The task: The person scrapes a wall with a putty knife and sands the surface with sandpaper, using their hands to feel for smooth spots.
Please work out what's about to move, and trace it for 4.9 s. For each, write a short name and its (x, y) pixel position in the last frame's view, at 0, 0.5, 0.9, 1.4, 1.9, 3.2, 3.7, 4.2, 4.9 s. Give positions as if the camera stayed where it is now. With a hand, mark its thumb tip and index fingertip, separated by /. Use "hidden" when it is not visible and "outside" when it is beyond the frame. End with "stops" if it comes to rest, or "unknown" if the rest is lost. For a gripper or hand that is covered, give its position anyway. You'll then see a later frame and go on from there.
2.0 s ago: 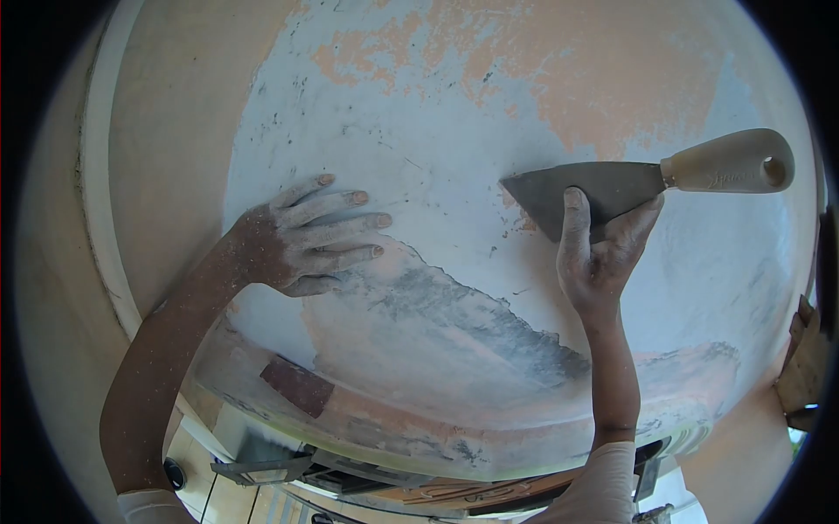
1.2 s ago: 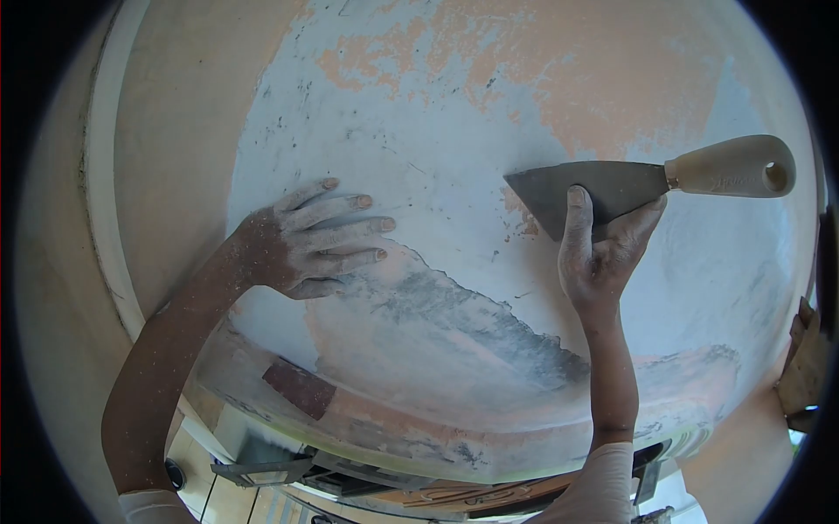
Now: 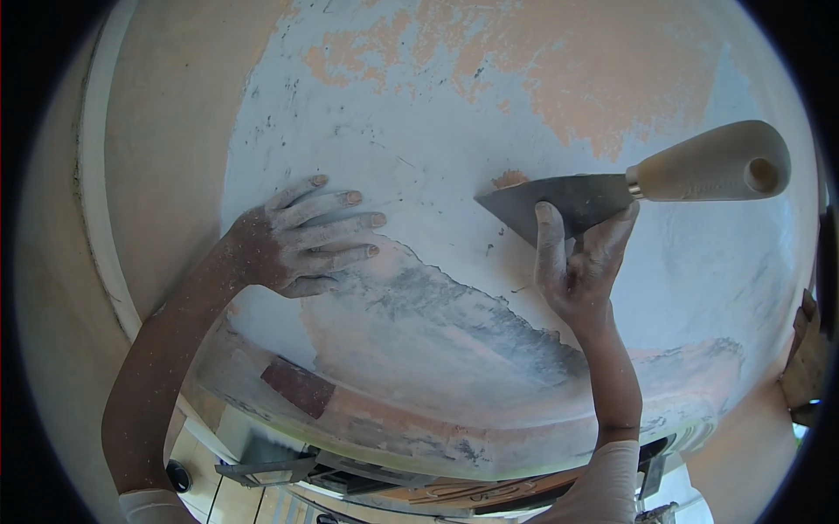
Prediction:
putty knife with beige handle: (606, 195) (637, 194) (640, 204) (627, 219) (605, 234) (632, 239) (631, 245) stops
right hand: (541, 214)/(615, 159) (571, 208)/(631, 170) (562, 218)/(634, 172) (566, 226)/(623, 196) (552, 245)/(607, 211) (570, 252)/(629, 225) stops

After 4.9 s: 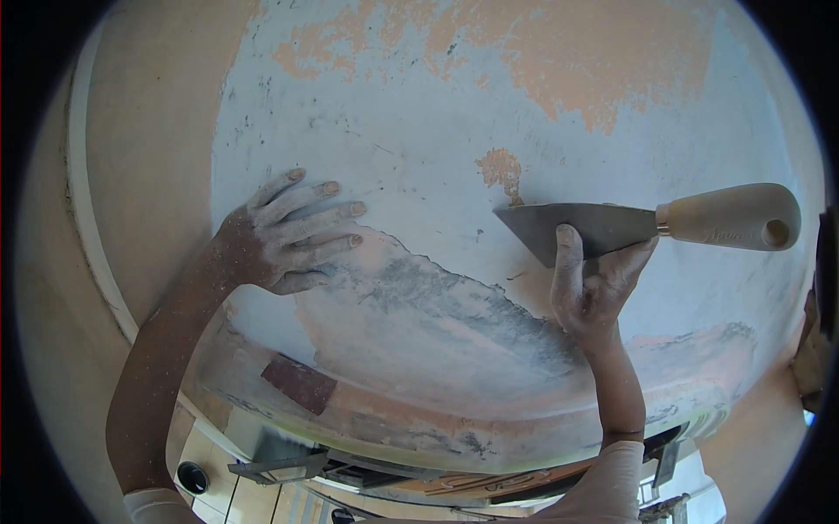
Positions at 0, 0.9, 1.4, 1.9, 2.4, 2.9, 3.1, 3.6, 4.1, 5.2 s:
putty knife with beige handle: (629, 225) (625, 239) (667, 209) (650, 237) (660, 215) (623, 186) (592, 173) (640, 140) (618, 149) (621, 155)
right hand: (560, 236)/(631, 196) (582, 228)/(642, 195) (594, 217)/(662, 186) (586, 238)/(646, 208) (593, 223)/(651, 188) (574, 175)/(654, 129) (560, 184)/(623, 131) (556, 171)/(622, 125) (552, 173)/(613, 127) (558, 178)/(626, 123)

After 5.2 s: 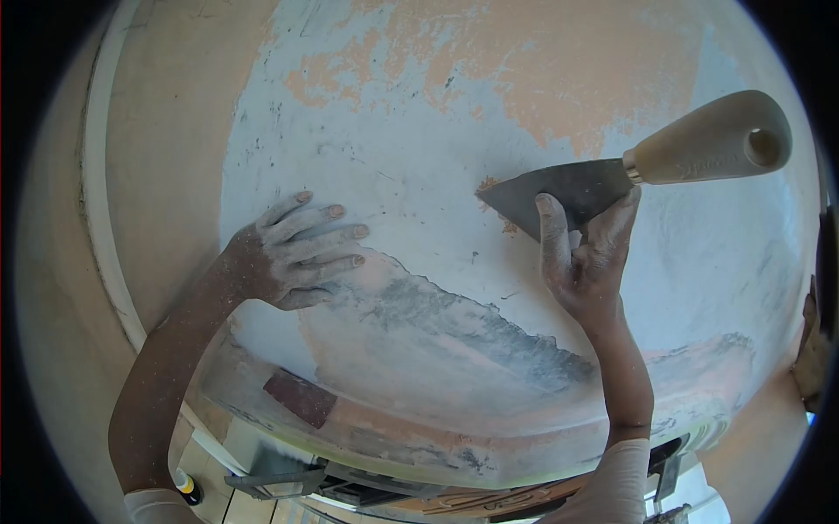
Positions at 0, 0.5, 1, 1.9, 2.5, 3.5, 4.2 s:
putty knife with beige handle: (603, 179) (643, 171) (490, 358) (452, 468) (521, 376) (538, 337) (530, 347)
left hand: (334, 299)/(353, 261) (331, 297)/(353, 260) (330, 295)/(349, 255) (464, 419)/(452, 420) (512, 335)/(495, 319) (521, 308)/(539, 271) (513, 310)/(534, 276)
right hand: (545, 203)/(607, 149) (572, 179)/(627, 149) (478, 387)/(502, 359) (466, 445)/(462, 444) (512, 428)/(506, 387) (548, 385)/(536, 339) (542, 379)/(516, 361)

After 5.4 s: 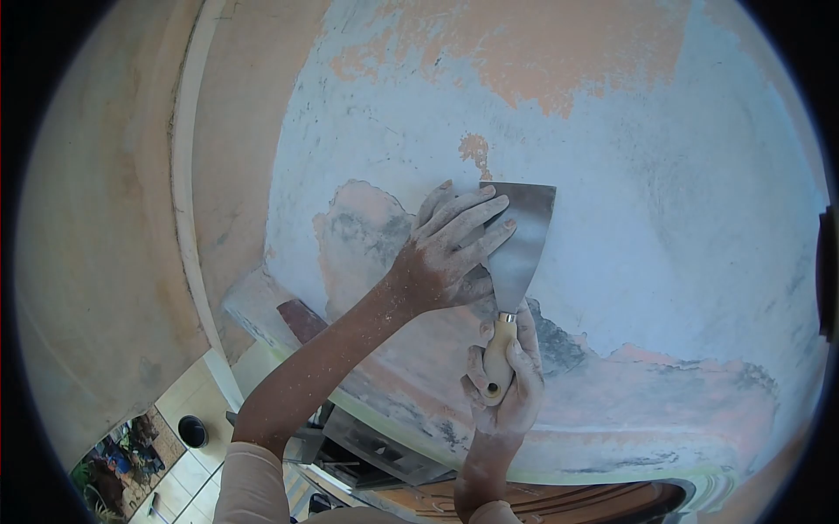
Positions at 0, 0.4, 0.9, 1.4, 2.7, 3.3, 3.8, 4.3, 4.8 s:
left hand: (503, 277)/(512, 230) (500, 268)/(503, 219) (511, 255)/(508, 207) (510, 266)/(510, 215) (509, 257)/(505, 207) (506, 258)/(505, 207) (510, 253)/(506, 205) (517, 255)/(516, 209) (507, 242)/(510, 211)

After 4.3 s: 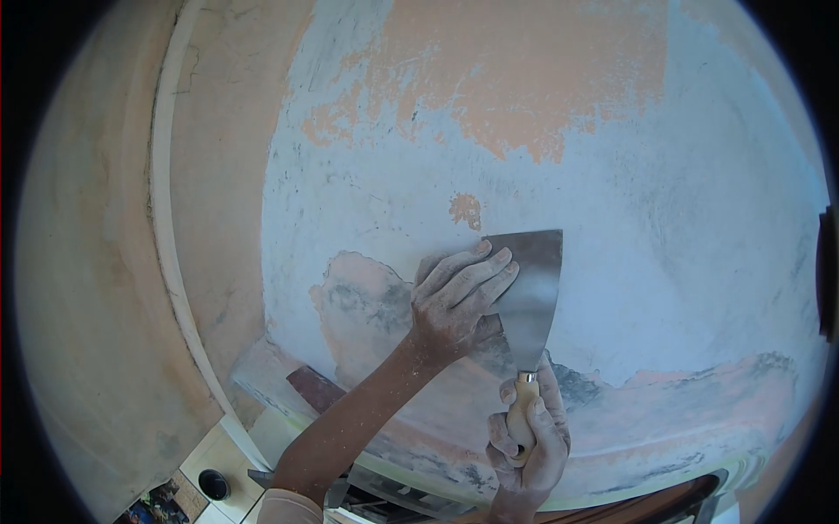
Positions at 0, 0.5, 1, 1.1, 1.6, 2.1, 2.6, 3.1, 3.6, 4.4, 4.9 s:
putty knife with beige handle: (527, 341) (525, 341) (529, 331) (530, 327) (524, 323) (522, 329) (518, 333) (522, 329) (525, 332) (521, 311) (525, 319)
left hand: (521, 315)/(516, 271) (510, 303)/(509, 273) (494, 288)/(508, 253) (495, 288)/(508, 254) (494, 288)/(505, 253) (493, 289)/(504, 258) (481, 285)/(496, 253) (484, 282)/(499, 250) (489, 288)/(503, 256) (497, 281)/(496, 257) (495, 291)/(501, 250)
right hand: (540, 397)/(536, 355) (539, 397)/(533, 353) (546, 385)/(537, 341) (548, 385)/(538, 341) (540, 385)/(533, 342) (538, 390)/(533, 344) (530, 387)/(526, 341) (535, 382)/(529, 340) (537, 386)/(532, 343) (545, 378)/(518, 345) (542, 374)/(535, 329)

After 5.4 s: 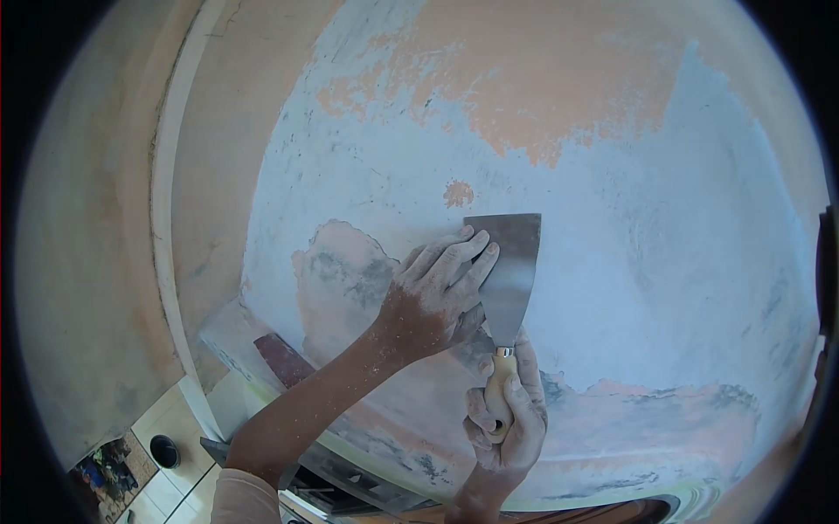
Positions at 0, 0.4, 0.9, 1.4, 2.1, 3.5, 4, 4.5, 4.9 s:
putty knife with beige handle: (505, 318) (493, 298) (487, 300) (479, 296) (480, 307) (483, 306) (485, 313) (490, 310) (493, 294)
left hand: (477, 294)/(494, 248) (468, 275)/(481, 232) (455, 275)/(475, 234) (455, 263)/(471, 224) (449, 269)/(469, 230) (457, 262)/(474, 222) (462, 277)/(477, 235) (466, 272)/(481, 229) (470, 259)/(482, 216)
right hand: (514, 376)/(516, 327) (502, 357)/(505, 313) (493, 359)/(499, 314) (485, 355)/(491, 312) (486, 363)/(491, 318) (489, 364)/(493, 319) (490, 370)/(493, 326) (495, 366)/(499, 319) (497, 349)/(502, 306)

